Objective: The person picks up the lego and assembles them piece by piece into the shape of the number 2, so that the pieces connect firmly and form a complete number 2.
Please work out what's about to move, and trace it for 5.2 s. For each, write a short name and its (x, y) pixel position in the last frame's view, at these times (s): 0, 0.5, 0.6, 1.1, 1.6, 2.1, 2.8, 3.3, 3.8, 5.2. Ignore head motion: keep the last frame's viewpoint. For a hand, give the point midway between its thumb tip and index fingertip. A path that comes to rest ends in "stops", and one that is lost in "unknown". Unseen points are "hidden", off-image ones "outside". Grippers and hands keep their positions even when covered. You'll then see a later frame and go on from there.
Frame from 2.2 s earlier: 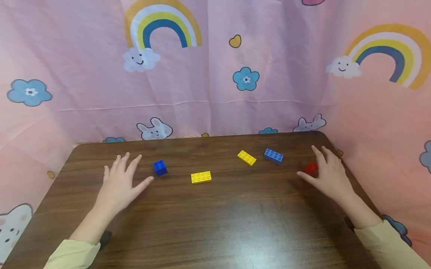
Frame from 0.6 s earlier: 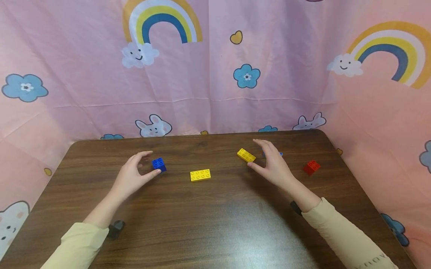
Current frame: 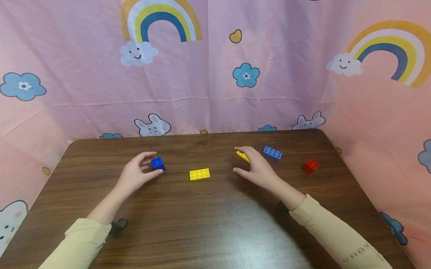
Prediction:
dark blue square lego brick: (158, 164) (158, 164) (158, 164) (158, 164) (158, 164) (159, 164) (159, 164) (163, 164) (171, 165) (204, 168)
flat yellow lego plate: (199, 174) (199, 174) (199, 174) (199, 174) (199, 174) (199, 175) (207, 178) (214, 181) (219, 183) (219, 184)
left hand: (152, 161) (152, 161) (152, 161) (150, 163) (150, 164) (150, 164) (151, 164) (156, 162) (162, 162) (196, 166)
right hand: (227, 159) (216, 162) (214, 163) (205, 166) (199, 170) (195, 175) (203, 179) (210, 182) (214, 184) (215, 185)

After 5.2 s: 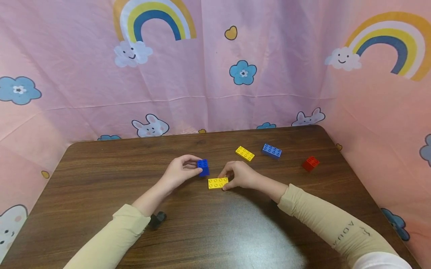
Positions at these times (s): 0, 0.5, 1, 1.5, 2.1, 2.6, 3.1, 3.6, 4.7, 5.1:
dark blue square lego brick: (203, 167) (210, 173) (212, 176) (213, 178) stops
left hand: (195, 165) (202, 171) (204, 174) (205, 178) stops
right hand: (214, 184) (214, 184) (214, 184) (214, 184) (215, 184) (215, 184) (215, 184) (215, 183) (230, 161) (240, 150)

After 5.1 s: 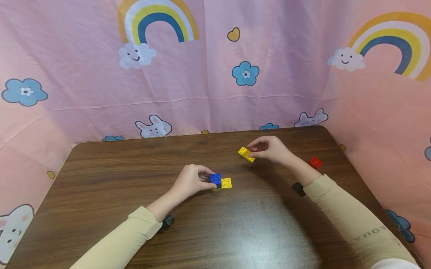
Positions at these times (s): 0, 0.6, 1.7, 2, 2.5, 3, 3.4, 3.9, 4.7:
right hand: (243, 151) (256, 143) (266, 144) (267, 146) (265, 148) stops

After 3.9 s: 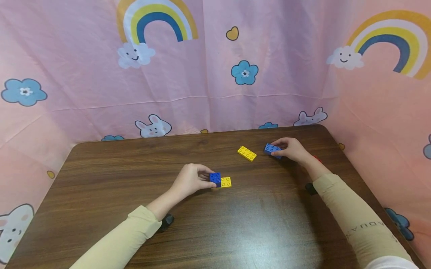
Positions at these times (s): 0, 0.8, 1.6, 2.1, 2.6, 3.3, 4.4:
light blue long lego brick: (273, 151) (273, 150) (270, 150) (262, 150) (256, 152) (248, 154) (230, 169)
right hand: (264, 149) (264, 149) (260, 148) (253, 148) (247, 150) (239, 153) (220, 169)

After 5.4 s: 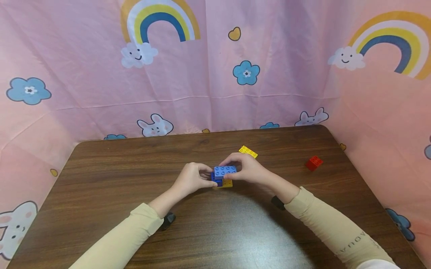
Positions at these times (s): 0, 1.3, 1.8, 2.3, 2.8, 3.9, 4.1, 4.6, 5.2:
right hand: (214, 172) (211, 175) (211, 176) (209, 175) (206, 175) (206, 176) (207, 176) (211, 176) (218, 176)

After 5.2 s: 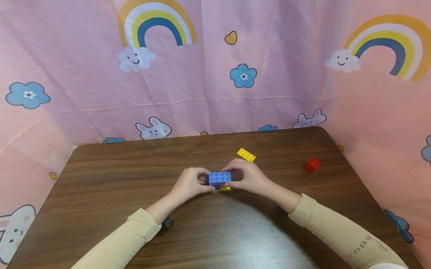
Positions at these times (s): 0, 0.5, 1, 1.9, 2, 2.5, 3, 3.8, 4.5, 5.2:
right hand: (216, 178) (217, 179) (217, 178) (218, 178) (219, 177) (229, 167) (244, 157) (270, 146) (289, 142) (303, 146)

